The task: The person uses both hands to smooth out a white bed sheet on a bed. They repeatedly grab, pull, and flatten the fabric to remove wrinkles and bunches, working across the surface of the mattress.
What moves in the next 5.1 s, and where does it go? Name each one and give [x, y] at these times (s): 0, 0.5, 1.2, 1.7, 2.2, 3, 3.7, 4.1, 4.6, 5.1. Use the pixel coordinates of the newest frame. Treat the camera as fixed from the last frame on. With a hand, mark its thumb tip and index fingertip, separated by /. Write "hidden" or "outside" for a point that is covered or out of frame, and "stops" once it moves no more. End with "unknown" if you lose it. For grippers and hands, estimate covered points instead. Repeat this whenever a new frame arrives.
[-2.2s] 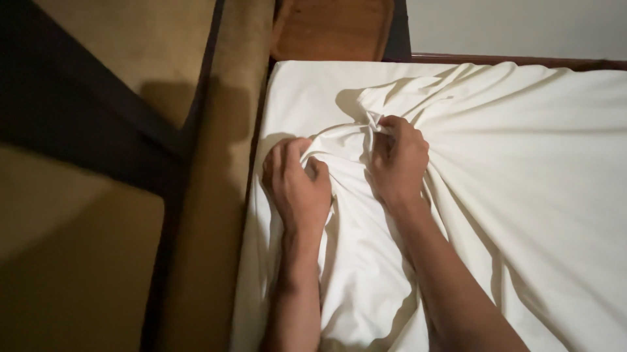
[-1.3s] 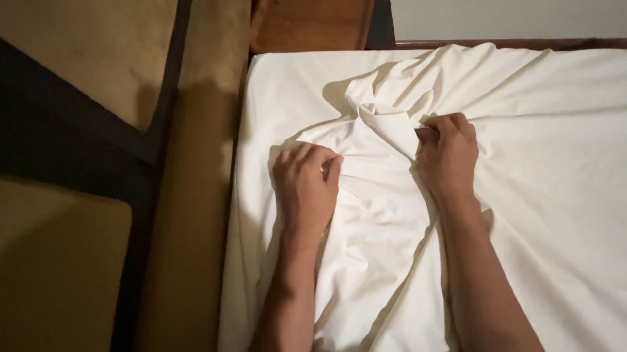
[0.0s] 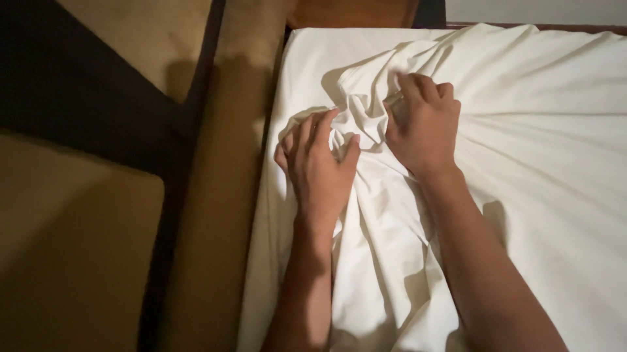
white bed sheet: [519, 196] [502, 195] [493, 205] [501, 197] [494, 209] [574, 249] outside outside outside [616, 312]
left hand: [358, 140]/[335, 111] [338, 137]/[331, 136] [322, 144]/[315, 124] [326, 144]/[313, 124] [337, 160]/[323, 132] [454, 225]/[457, 180] [510, 313]/[527, 262] [502, 267]/[498, 267] [487, 229]/[484, 217] [453, 253]/[460, 204]
right hand: [388, 109]/[404, 64] [394, 109]/[389, 98] [347, 126]/[341, 110] [362, 106]/[364, 60] [332, 114]/[336, 108] [454, 196]/[472, 156] [518, 286]/[537, 255] [535, 275]/[541, 267] [500, 246]/[512, 230] [465, 271]/[483, 243]

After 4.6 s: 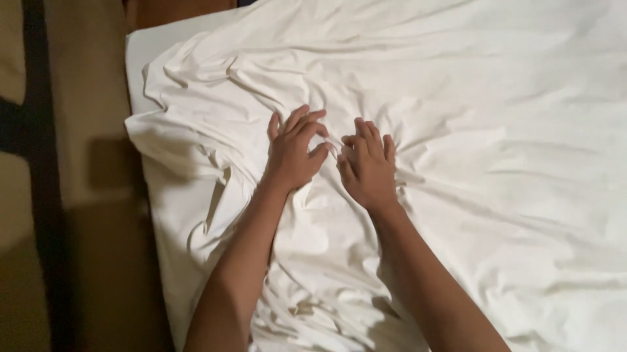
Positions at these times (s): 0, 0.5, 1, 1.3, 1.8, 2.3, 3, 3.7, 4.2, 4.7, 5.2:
white bed sheet: [431, 176] [435, 173] [434, 179] [434, 180] [435, 186] [436, 188] [437, 194] [438, 185] [438, 188] [439, 178] [433, 179]
left hand: [329, 147]/[323, 137] [325, 179]/[316, 137] [322, 220]/[315, 186] [316, 234]/[318, 213] [304, 254]/[301, 254] [280, 278]/[277, 278] [292, 305]/[292, 287] [291, 312]/[283, 304] [292, 288]/[287, 274] [324, 251]/[322, 223] [321, 240]/[320, 236]
right hand: [344, 157]/[348, 140] [336, 189]/[344, 162] [345, 220]/[354, 192] [340, 238]/[352, 209] [336, 249]/[337, 240] [305, 275]/[305, 268] [316, 309]/[321, 291] [311, 315]/[310, 296] [314, 291]/[319, 277] [354, 250]/[361, 221] [359, 235]/[359, 229]

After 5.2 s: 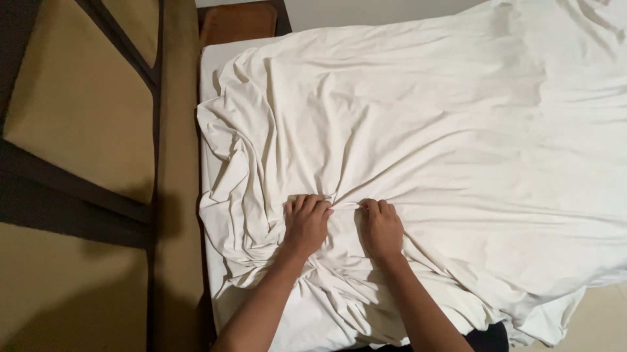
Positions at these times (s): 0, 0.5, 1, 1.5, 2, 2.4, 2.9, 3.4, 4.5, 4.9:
white bed sheet: [431, 161] [428, 169] [426, 168] [415, 167] [415, 172] [415, 172] [411, 166] [406, 169] [417, 166] [425, 160]
left hand: [331, 211]/[330, 208] [322, 221]/[318, 217] [309, 259]/[306, 245] [292, 257]/[283, 257] [279, 256]/[270, 260] [292, 235]/[288, 220] [299, 213]/[290, 193] [286, 206]/[285, 203] [326, 208]/[321, 190] [404, 207]/[401, 188]
right hand: [364, 210]/[364, 204] [352, 222]/[354, 216] [319, 265]/[325, 239] [315, 260]/[314, 252] [303, 273]/[306, 268] [322, 235]/[317, 217] [330, 207]/[330, 186] [333, 195]/[335, 189] [393, 209]/[404, 186] [450, 201]/[458, 186]

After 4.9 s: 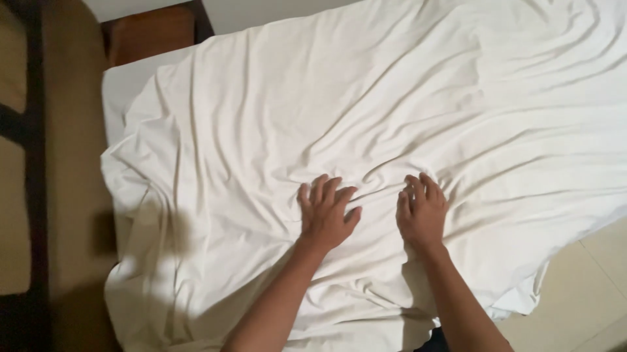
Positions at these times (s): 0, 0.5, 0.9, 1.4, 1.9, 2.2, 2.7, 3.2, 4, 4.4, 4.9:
white bed sheet: [372, 156] [389, 146] [392, 147] [406, 149] [412, 148] [418, 149] [431, 148] [435, 152] [438, 154] [433, 161] [422, 172]
left hand: [359, 209]/[352, 189] [384, 183]/[384, 180] [378, 186]/[377, 183] [381, 192]/[379, 188] [400, 202]/[394, 179] [417, 208]/[414, 179] [464, 207]/[465, 182] [482, 193]/[478, 188] [470, 209]/[466, 204] [457, 228]/[458, 219] [392, 261]/[391, 239]
right hand: [403, 195]/[409, 177] [424, 183]/[425, 176] [420, 188]/[422, 182] [421, 198]/[422, 191] [429, 197]/[431, 187] [464, 205]/[474, 187] [489, 207]/[512, 185] [513, 203]/[520, 199] [494, 216]/[501, 206] [461, 231]/[477, 211] [402, 258]/[408, 228]

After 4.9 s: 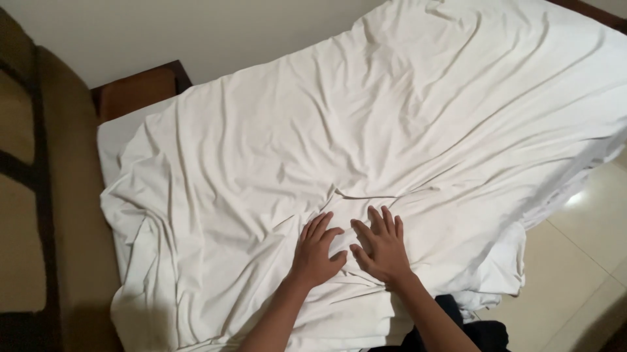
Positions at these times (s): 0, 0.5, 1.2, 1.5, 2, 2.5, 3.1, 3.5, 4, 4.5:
white bed sheet: [358, 171] [354, 181] [342, 190] [345, 191] [336, 196] [326, 197] [318, 197] [318, 196] [321, 195] [322, 188]
left hand: [344, 251]/[341, 232] [322, 265]/[317, 253] [298, 294]/[290, 282] [290, 301]/[276, 273] [264, 303]/[257, 304] [254, 319]/[246, 314] [241, 347]/[234, 349] [243, 338]/[236, 321] [275, 288]/[263, 265] [295, 263]/[285, 240]
right hand: [353, 247]/[354, 221] [345, 243]/[343, 233] [314, 279]/[312, 261] [298, 300]/[294, 269] [280, 294]/[275, 286] [274, 310]/[270, 296] [260, 332]/[255, 322] [258, 337]/[259, 326] [308, 263]/[303, 247] [320, 245]/[322, 226]

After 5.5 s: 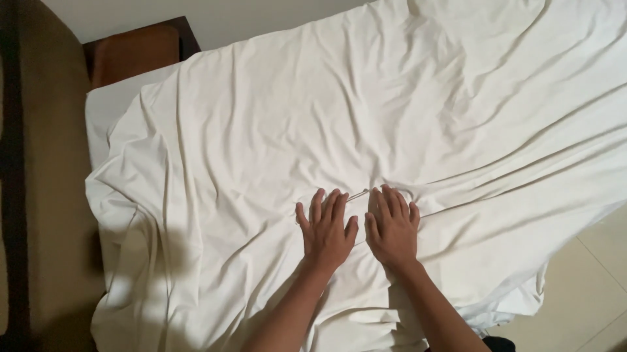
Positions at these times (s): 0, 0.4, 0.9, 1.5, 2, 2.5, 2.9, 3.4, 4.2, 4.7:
white bed sheet: [362, 161] [365, 156] [374, 157] [397, 164] [409, 161] [422, 152] [447, 151] [447, 147] [445, 148] [447, 157]
left hand: [354, 218]/[343, 197] [357, 210]/[351, 202] [356, 206]/[356, 206] [363, 212]/[361, 209] [417, 223]/[410, 200] [459, 203]/[455, 197] [460, 201]/[458, 196] [479, 214]/[475, 191] [516, 187]/[512, 183] [510, 196]/[515, 194]
right hand: [369, 216]/[377, 190] [375, 208]/[373, 197] [381, 207]/[382, 201] [385, 221]/[385, 212] [464, 211]/[467, 190] [481, 206]/[483, 197] [488, 210]/[491, 202] [500, 207]/[504, 197] [538, 190]/[544, 181] [541, 206]/[544, 197]

